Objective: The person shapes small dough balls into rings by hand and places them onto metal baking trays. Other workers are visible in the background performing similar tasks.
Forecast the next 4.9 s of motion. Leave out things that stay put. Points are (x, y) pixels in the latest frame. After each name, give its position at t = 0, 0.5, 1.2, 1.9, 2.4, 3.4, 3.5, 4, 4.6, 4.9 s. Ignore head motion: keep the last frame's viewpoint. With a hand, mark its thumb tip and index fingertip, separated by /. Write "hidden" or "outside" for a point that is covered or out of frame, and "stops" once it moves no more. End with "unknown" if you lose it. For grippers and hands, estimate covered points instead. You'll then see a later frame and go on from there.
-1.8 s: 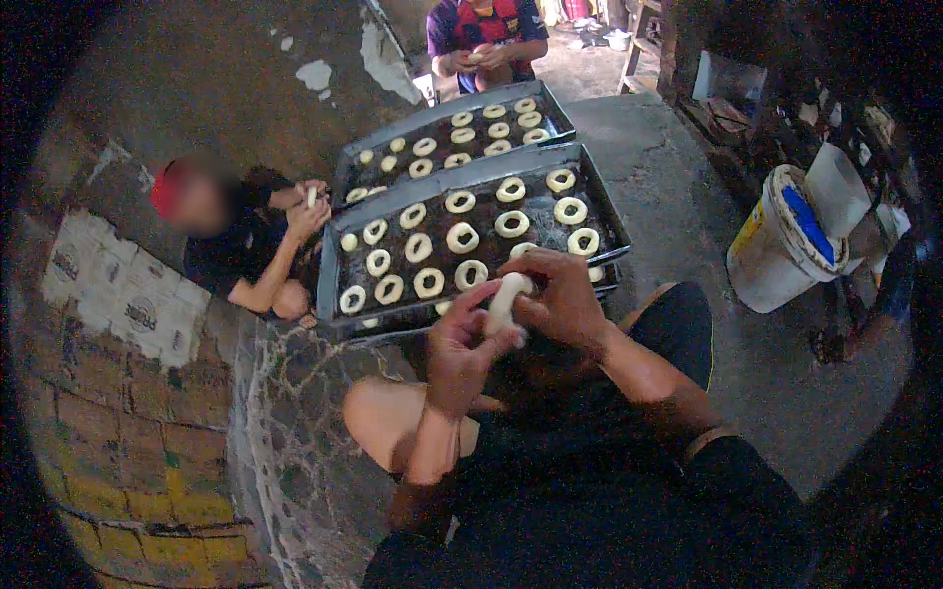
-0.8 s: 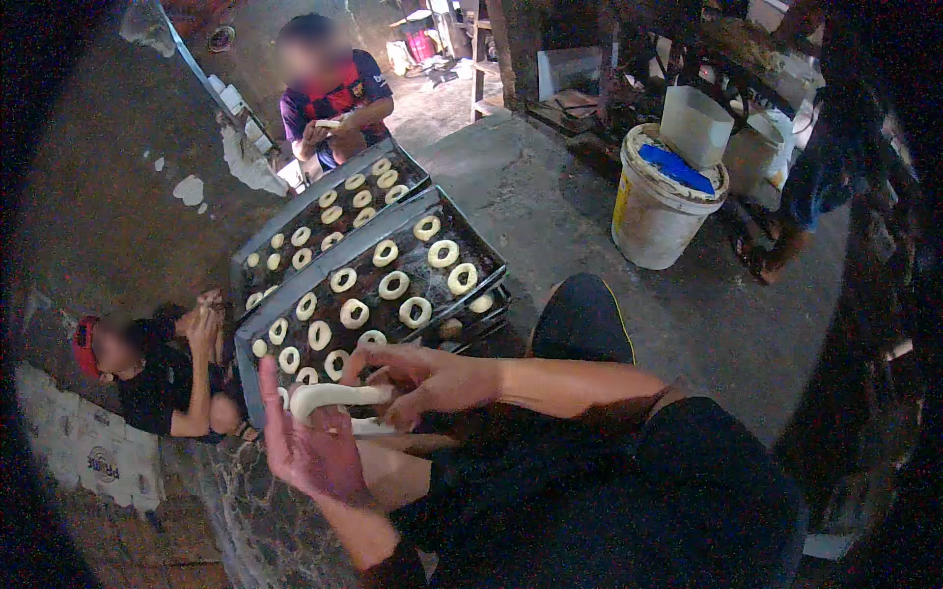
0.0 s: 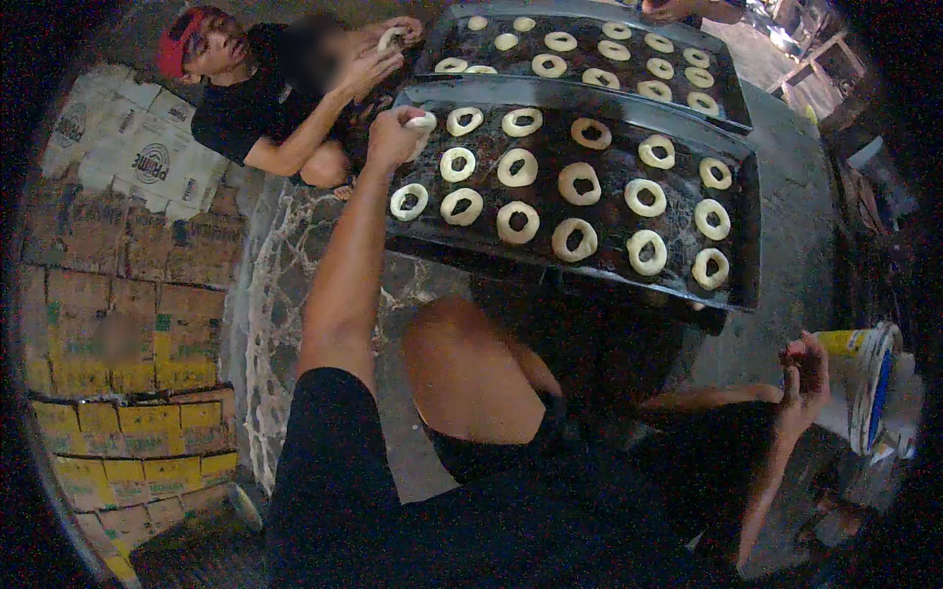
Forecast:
pale dough ring: (420, 128) (411, 165) (416, 168) stops
pale dough piece: (424, 121) (424, 121) (531, 179) (660, 420) (649, 404) (427, 128) (416, 135) (420, 130) (435, 144) (435, 144)
left hand: (421, 130)/(421, 115) (409, 136)/(397, 131) (513, 175)/(506, 150) (655, 391)/(692, 329) (634, 390)/(658, 323) (430, 112)/(427, 122) (420, 122)/(412, 123) (430, 132)/(421, 134) (663, 329)/(660, 313) (675, 353)/(679, 340)
right hand: (788, 362)/(802, 334) (773, 340)/(777, 321) (688, 334)/(720, 282) (672, 455)/(683, 416) (664, 429)/(668, 360) (685, 366)/(687, 344) (679, 360)/(679, 340) (689, 372)/(690, 351) (655, 333)/(665, 331) (651, 325)/(660, 318)

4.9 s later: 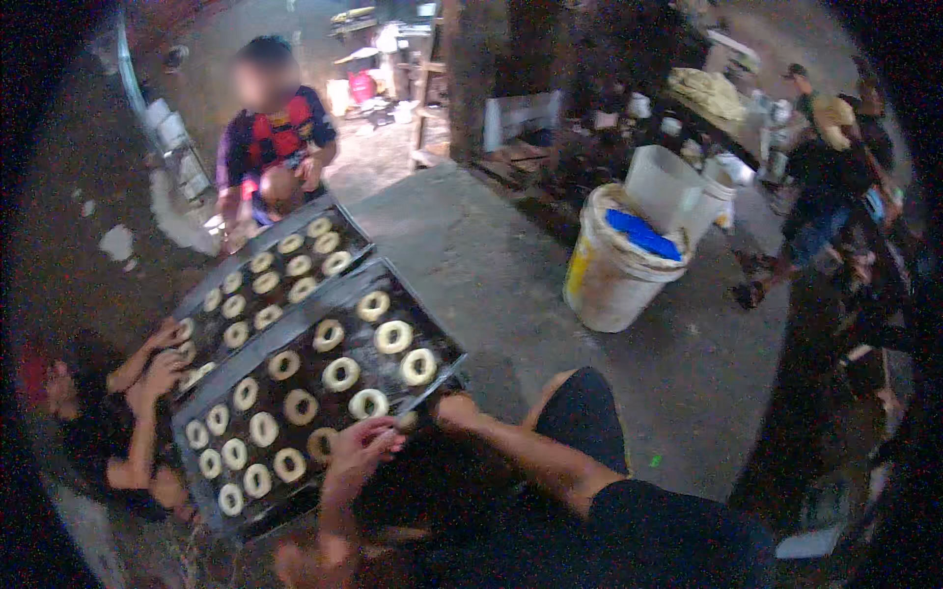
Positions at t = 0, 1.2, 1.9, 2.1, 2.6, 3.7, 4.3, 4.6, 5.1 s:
pale dough piece: hidden (400, 421) (357, 421) (378, 418) (410, 417) (470, 471) (317, 477) (328, 483) (328, 527)
metal baking tray of dough rings: (305, 401) (305, 401) (305, 401) (305, 401) (305, 401) (305, 401) (324, 397) (329, 395) (332, 388)
left hand: (392, 432)/(396, 421) (381, 409)/(402, 412) (361, 432)/(347, 398) (370, 430)/(362, 394) (410, 432)/(399, 402) (434, 470)/(428, 421) (289, 445)/(281, 438) (301, 453)/(295, 445) (320, 505)/(310, 493)
right hand: (432, 421)/(436, 410) (434, 450)/(414, 441) (393, 404)/(384, 378) (387, 424)/(381, 401) (431, 429)/(415, 390) (488, 458)/(438, 406) (401, 444)/(392, 470) (383, 433)/(370, 435) (382, 427)/(376, 435)

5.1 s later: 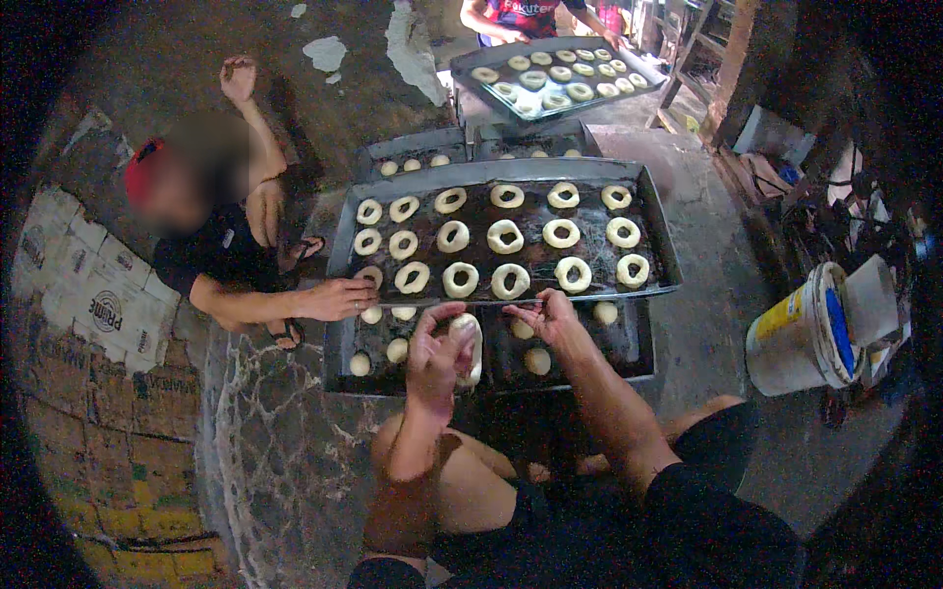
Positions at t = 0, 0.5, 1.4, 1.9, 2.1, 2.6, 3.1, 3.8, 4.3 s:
pale dough piece: (466, 350) (390, 363) (394, 204) (495, 187) (524, 238) (597, 220) stops
pale dough piece: (590, 315) (590, 315) (590, 315) (590, 315) (590, 315) (521, 277) (560, 121) (550, 114) (531, 116)
metal baking tray of dough rings: (505, 236) (486, 226) (504, 59) stops
left hand: (469, 324)/(461, 307) (448, 388)/(438, 368) (405, 217)/(427, 211) (404, 158)/(418, 164) (389, 157)/(405, 159) (461, 160)/(471, 166) (544, 161)/(553, 140) (524, 153)/(534, 113) (505, 111)/(521, 106)
right hand: (539, 296)/(525, 301) (521, 265)/(509, 271) (479, 243)/(468, 217) (511, 210)/(517, 211) (537, 250)/(540, 246) (520, 274)/(526, 264) (556, 152)/(577, 113) (570, 160)/(556, 113) (560, 179)/(552, 144)

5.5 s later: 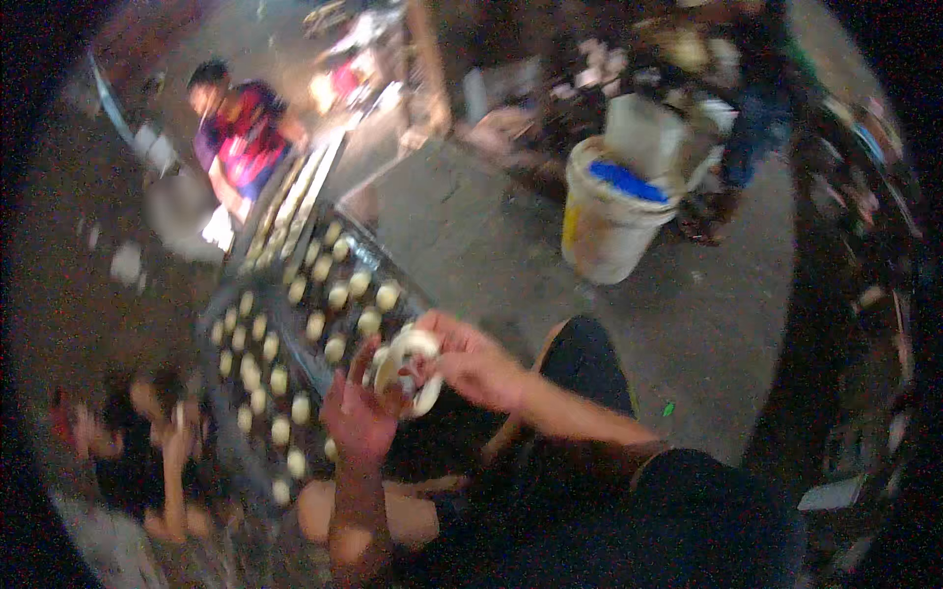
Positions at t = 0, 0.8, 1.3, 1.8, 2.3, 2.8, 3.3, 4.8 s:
pale dough piece: (411, 371) (412, 379) (395, 403) stops
pale dough piece: (390, 437) (390, 437) (379, 409) (395, 378) (400, 388) (377, 410) (372, 406) (358, 446)
left hand: (322, 371)/(358, 340) (298, 381)/(309, 373) (335, 395)/(327, 386) (382, 390)/(374, 357) (378, 395)/(347, 352) (340, 396)/(335, 359) (303, 400)/(340, 372) (293, 428)/(289, 416)
right hand: (422, 375)/(407, 348) (397, 386)/(398, 376) (372, 412)/(366, 389) (395, 395)/(380, 345) (415, 413)/(398, 392) (405, 407)/(381, 384) (393, 401)/(359, 363) (331, 425)/(330, 403)

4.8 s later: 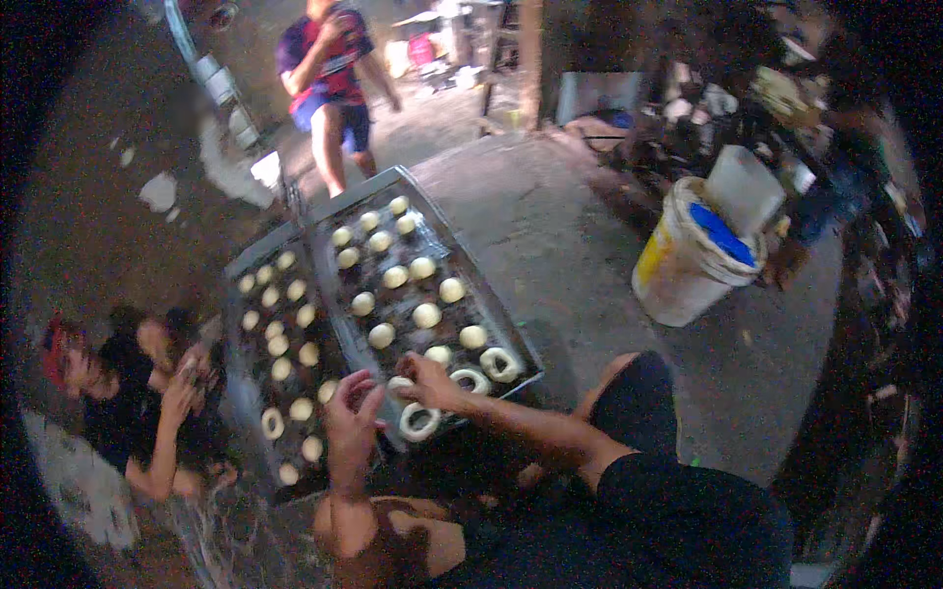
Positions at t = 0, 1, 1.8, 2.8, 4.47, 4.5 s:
pale dough piece: (402, 386) (482, 405) (405, 393) (423, 376) stops
pale dough piece: (438, 356) hidden hidden (452, 365) (551, 426) (542, 421)
left hand: (378, 388)/(371, 373) (441, 411)/(424, 351) (314, 401)/(348, 360) (377, 376)/(381, 365) (422, 392)/(450, 359) (412, 394)/(436, 358)
right hand: (399, 390)/(402, 366) (497, 434)/(472, 398) (439, 336)/(428, 335) (447, 367)/(449, 355) (520, 443)/(488, 401) (517, 441)/(484, 403)

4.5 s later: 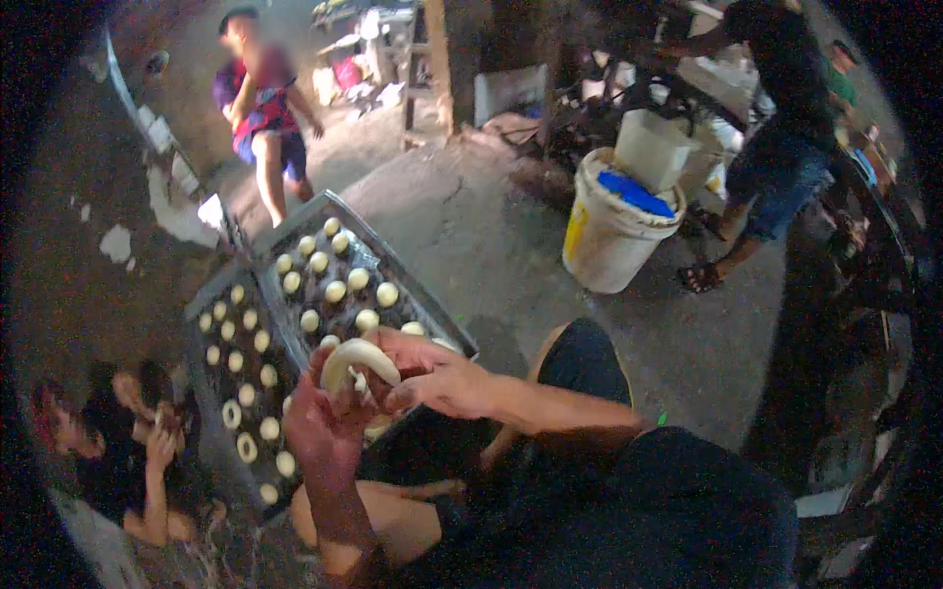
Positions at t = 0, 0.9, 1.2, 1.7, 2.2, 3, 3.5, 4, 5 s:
pale dough piece: (359, 371) (375, 351) stops
pale dough piece: (413, 330) (413, 330) (405, 324) (391, 342) (427, 376) (363, 377) (386, 302) (416, 323) (416, 323)
pale dough piece: (386, 294) (386, 294) (386, 294) (386, 294) (386, 294) (386, 294) (392, 293) (396, 291) (379, 372)
left hand: (291, 373)/(313, 342) (299, 362)/(307, 352) (315, 356)/(323, 346) (390, 360)/(387, 339) (418, 397)/(384, 345) (351, 381)/(343, 350) (291, 349)/(306, 337) (296, 367)/(312, 350) (381, 383)/(360, 353)
right hand: (389, 409)/(356, 376) (382, 342)/(381, 333) (412, 327)/(415, 316) (390, 349)/(382, 305) (421, 360)/(406, 330) (396, 385)/(374, 369) (390, 297)/(389, 294) (402, 307)/(403, 295) (391, 393)/(377, 340)

